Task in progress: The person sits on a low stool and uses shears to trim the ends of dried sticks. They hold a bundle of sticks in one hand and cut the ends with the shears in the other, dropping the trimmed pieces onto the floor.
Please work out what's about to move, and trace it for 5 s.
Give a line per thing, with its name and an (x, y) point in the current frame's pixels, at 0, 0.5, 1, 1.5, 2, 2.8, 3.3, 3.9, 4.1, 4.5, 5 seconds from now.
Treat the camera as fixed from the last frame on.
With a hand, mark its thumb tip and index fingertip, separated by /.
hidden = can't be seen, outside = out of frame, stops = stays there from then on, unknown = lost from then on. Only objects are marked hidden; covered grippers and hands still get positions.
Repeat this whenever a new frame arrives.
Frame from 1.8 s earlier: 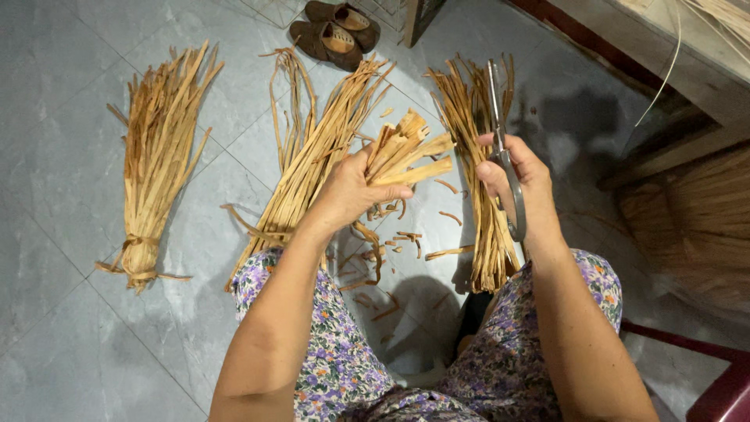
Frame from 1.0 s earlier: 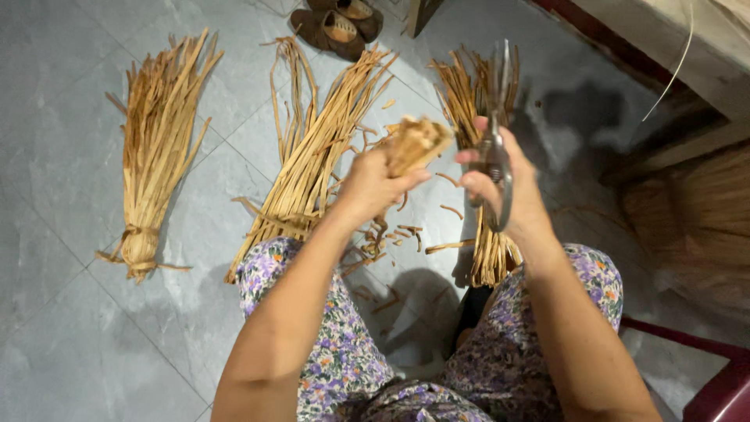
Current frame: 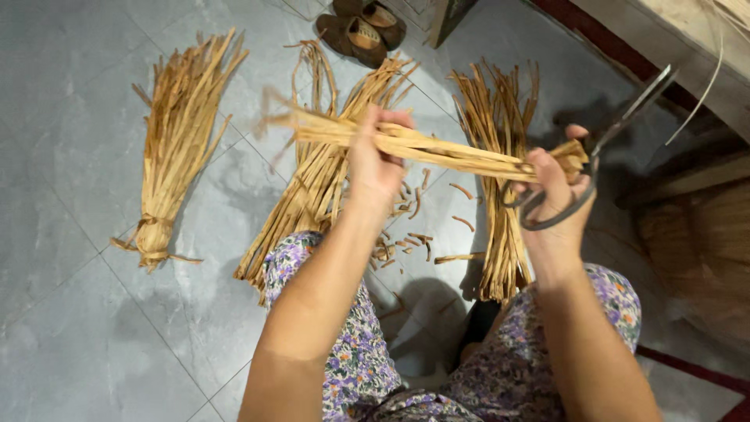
metal shears: (589, 150) (615, 193) (637, 192) (535, 167) (532, 167) (480, 174) (494, 166) (474, 175) (502, 187) (579, 143) (553, 139)
bundle of dried sticks: (428, 148) (380, 137) (334, 121) (371, 149) (374, 155) (382, 162) (384, 159) (390, 165) (390, 162) (367, 165) (334, 179)
left hand: (369, 107)/(383, 118) (261, 75)/(276, 69) (349, 98)/(372, 97) (397, 143)/(391, 155) (397, 159)/(386, 172) (405, 169)/(391, 175) (405, 164)/(393, 166) (412, 172)/(394, 178) (407, 170)/(394, 173) (387, 179)/(378, 187) (347, 189)/(348, 197)
right hand: (541, 155)/(574, 129) (581, 185)/(594, 166) (607, 179)/(630, 163) (513, 201)/(529, 159) (511, 196)/(519, 158) (459, 206)/(478, 160) (468, 201)/(496, 156) (457, 204)/(480, 160) (475, 191)/(493, 159) (560, 153)/(561, 132) (536, 155)/(525, 142)

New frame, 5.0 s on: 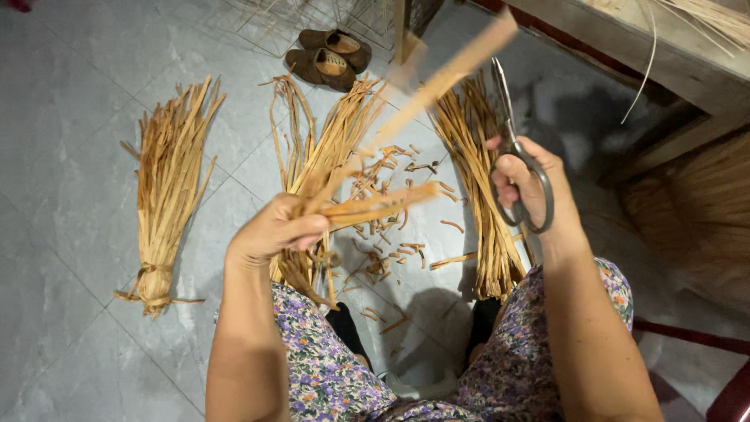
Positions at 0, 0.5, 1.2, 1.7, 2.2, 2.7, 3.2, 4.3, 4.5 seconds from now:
metal shears: (512, 143) (394, 229) (426, 181) (410, 192) (404, 201) (534, 129) (597, 119) (552, 107) (527, 105)
bundle of dried sticks: (311, 211) (283, 220) (286, 220) (293, 195) (346, 164) (489, 176) (496, 182) (467, 174) (467, 174)
left hand: (323, 220)/(327, 226) (275, 224)/(308, 213) (280, 234)/(315, 233) (286, 170)/(315, 159) (333, 146)/(359, 128) (501, 234)/(495, 208) (509, 230)/(505, 231) (358, 221)/(348, 209) (285, 238)/(268, 231)
right hand: (497, 161)/(488, 149) (402, 237)/(381, 229) (409, 209)/(410, 175) (388, 226)/(388, 190) (378, 239)/(389, 190) (480, 128)/(495, 108) (568, 100)/(587, 87) (526, 110)/(535, 94) (505, 112)/(512, 97)

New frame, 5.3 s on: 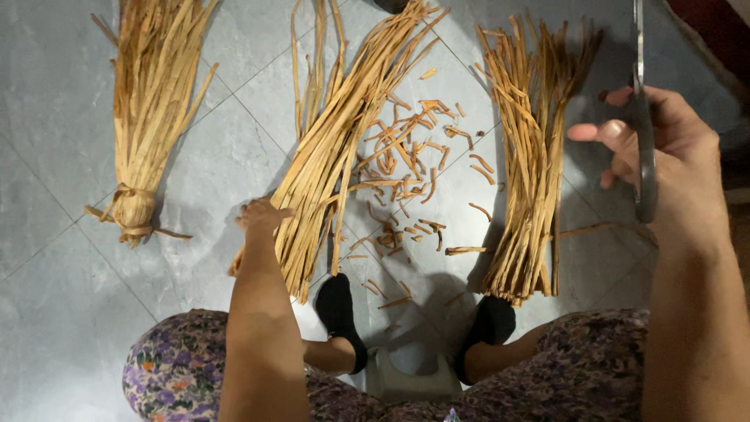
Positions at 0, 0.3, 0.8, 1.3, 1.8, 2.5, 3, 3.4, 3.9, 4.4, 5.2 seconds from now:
metal shears: (641, 100) (670, 108) (666, 127) (495, 225) (568, 208) (658, 132) (718, 135) (611, 224) (557, 194) (554, 192) (533, 201)
bundle of dried sticks: (314, 147) (308, 142) (239, 111) (338, 129) (431, 128) (459, 156) (411, 132) (375, 127) (374, 145) (373, 150) (379, 150)
left hand: (294, 214)/(266, 199) (283, 203)/(271, 199) (238, 123)/(249, 125) (306, 105)/(329, 110) (452, 134)/(482, 178) (488, 217)/(492, 173) (443, 169)/(441, 170) (413, 150)/(412, 138) (406, 183)/(402, 171) (402, 189)/(396, 186) (396, 173)/(406, 176)
right hand: (607, 120)/(617, 99) (636, 123)/(641, 99) (625, 142)/(629, 119) (433, 274)/(483, 186) (483, 203)/(554, 139) (566, 190)/(664, 92) (666, 175)/(701, 83) (566, 260)/(587, 164) (524, 245)/(546, 163) (529, 239)/(540, 170) (502, 248)/(520, 179)

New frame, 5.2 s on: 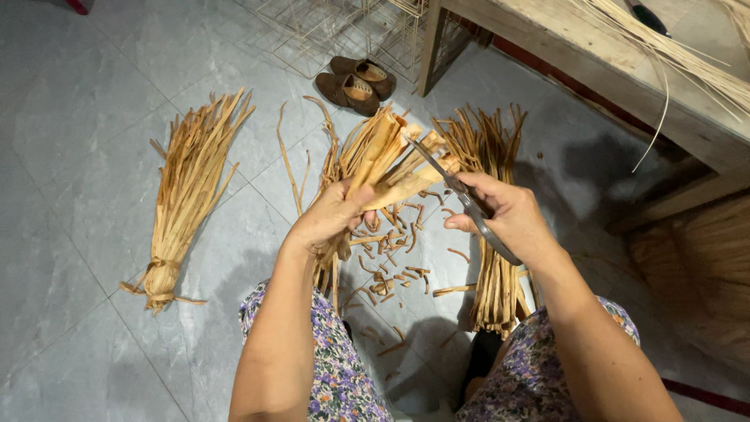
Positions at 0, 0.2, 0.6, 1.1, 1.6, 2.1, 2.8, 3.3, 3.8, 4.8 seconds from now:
metal shears: (459, 191) (459, 186) (473, 187) (470, 188) (493, 166) (461, 166) (565, 151) (609, 183) (654, 188) (505, 176)
bundle of dried sticks: (363, 190) (355, 187) (353, 182) (356, 187) (353, 185) (418, 201) (453, 183) (399, 176) (323, 193) (342, 205)
left hand: (372, 187)/(382, 196) (359, 173)/(376, 187) (364, 177)/(373, 183) (370, 181)/(377, 193) (363, 192)/(367, 184) (426, 224)/(425, 202) (380, 171)/(426, 175) (239, 136)/(251, 140) (249, 128)/(271, 116) (364, 210)/(379, 214)
right hand: (447, 225)/(450, 180) (449, 221)/(452, 178) (455, 220)/(461, 175) (453, 215)/(457, 182) (471, 186)/(476, 165) (429, 206)/(439, 172) (486, 183)/(509, 152) (574, 178)/(579, 172) (640, 165)/(653, 163) (485, 200)/(490, 158)

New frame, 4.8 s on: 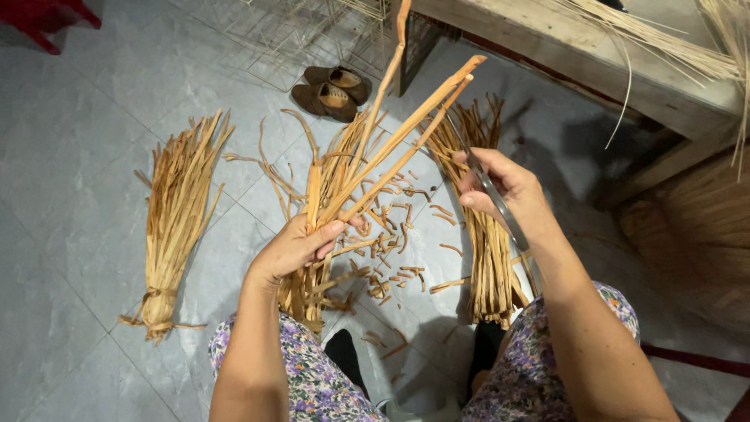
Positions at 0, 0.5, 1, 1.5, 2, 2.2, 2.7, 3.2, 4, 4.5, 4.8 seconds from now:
metal shears: (478, 173) (491, 169) (488, 169) (475, 173) (438, 222) (406, 236) (407, 196) (401, 201) (489, 176) (564, 153) (635, 156)
bundle of dried sticks: (319, 220) (305, 229) (307, 242) (314, 250) (263, 256) (260, 260) (298, 253) (301, 222) (427, 219) (480, 203) (483, 202)
left hand: (341, 224)/(359, 225) (326, 225)/(346, 226) (330, 243)/(346, 242) (333, 258)/(333, 272) (264, 260)/(304, 258) (263, 261)/(306, 262) (310, 257)/(350, 264) (318, 190)/(345, 190) (458, 264)/(457, 227) (492, 239)/(491, 240) (500, 256)/(474, 249)
right hand: (460, 200)/(461, 157) (467, 198)/(470, 167) (468, 196)/(470, 169) (459, 200)/(456, 174) (434, 248)/(416, 226) (406, 266)/(389, 241) (390, 222)/(389, 197) (385, 232)/(384, 200) (437, 175)/(451, 140) (538, 136)/(557, 115) (600, 168)/(627, 139)

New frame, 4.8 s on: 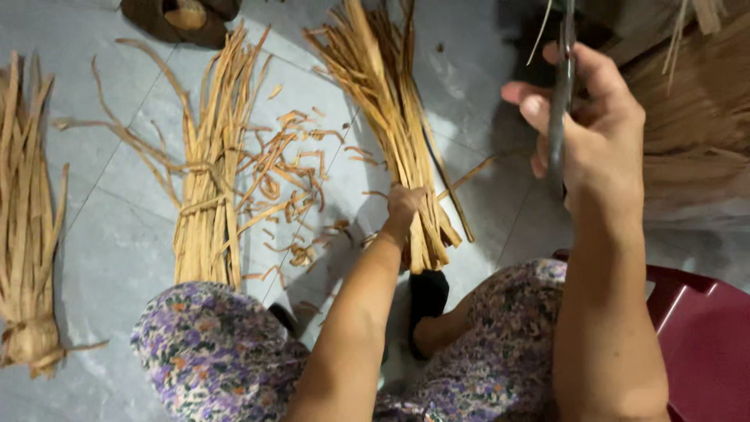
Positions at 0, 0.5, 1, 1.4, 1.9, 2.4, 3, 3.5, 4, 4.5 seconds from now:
metal shears: (564, 76) (562, 75) (513, 56) (448, 61) (403, 81) (418, 93) (388, 106) (362, 122) (314, 186) (369, 125)
bundle of dried sticks: hidden hidden hidden (209, 204) (226, 223) (203, 235) (154, 224) (112, 231) (288, 204) (315, 172)
left hand: (427, 187)/(401, 185) (442, 204)/(405, 179) (308, 203)/(297, 186) (233, 260)/(193, 263) (240, 265)/(222, 268) (200, 225)/(209, 229) (165, 233)/(143, 227) (54, 222)/(80, 219) (249, 169)/(278, 174) (326, 242)/(270, 169)
right hand: (526, 98)/(553, 51) (530, 101)/(548, 59) (488, 87)/(499, 44) (430, 92)/(430, 49) (387, 112)/(388, 69) (397, 121)/(397, 78) (374, 137)/(371, 92) (340, 181)/(336, 110) (279, 273)/(272, 163) (324, 200)/(308, 137)

